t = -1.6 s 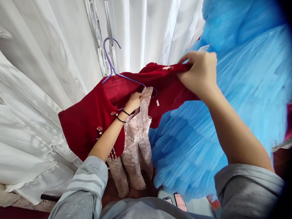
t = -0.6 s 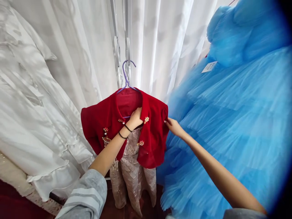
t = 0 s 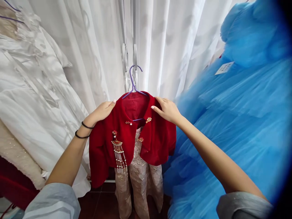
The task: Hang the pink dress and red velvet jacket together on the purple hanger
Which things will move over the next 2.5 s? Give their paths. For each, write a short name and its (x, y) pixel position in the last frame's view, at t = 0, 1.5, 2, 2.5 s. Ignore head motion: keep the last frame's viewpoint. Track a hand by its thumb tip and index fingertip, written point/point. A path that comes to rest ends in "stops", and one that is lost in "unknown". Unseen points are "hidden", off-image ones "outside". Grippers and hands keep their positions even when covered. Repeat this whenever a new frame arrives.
red velvet jacket: (132, 134) (137, 128) (136, 130) (134, 131)
left hand: (118, 100)/(119, 109) (134, 128)/(132, 119) (121, 120)/(120, 118) (121, 121)/(119, 120)
right hand: (150, 107)/(154, 100) (129, 150)/(128, 133) unknown

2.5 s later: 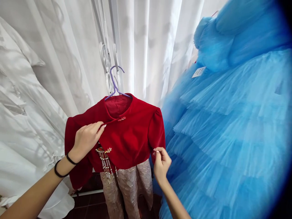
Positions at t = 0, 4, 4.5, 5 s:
red velvet jacket: (120, 135) hidden hidden outside
pink brocade dress: (128, 189) (123, 188) (125, 196) (127, 202)
left hand: (104, 126)/(102, 124) (117, 189)/(115, 187) unknown
right hand: (156, 150)/(154, 151) (144, 164)/(146, 167) unknown

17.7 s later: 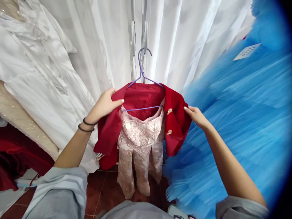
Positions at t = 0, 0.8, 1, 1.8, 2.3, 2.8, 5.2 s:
red velvet jacket: (142, 113) (143, 114) (143, 116) (142, 114) (141, 116) (140, 119) hidden
left hand: (122, 94)/(119, 90) (132, 121)/(131, 126) (124, 108)/(122, 106) (141, 118)/(141, 124) (137, 123)/(136, 121) (127, 114)/(124, 115) unknown
right hand: (184, 102)/(182, 108) (149, 111)/(148, 105) (164, 100)/(164, 93) (152, 135)/(148, 126) (133, 143)/(130, 138) (164, 145)/(165, 145) unknown

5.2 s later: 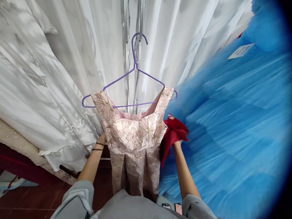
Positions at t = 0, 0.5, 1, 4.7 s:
pink brocade dress: (135, 146) (131, 142) hidden (142, 134)

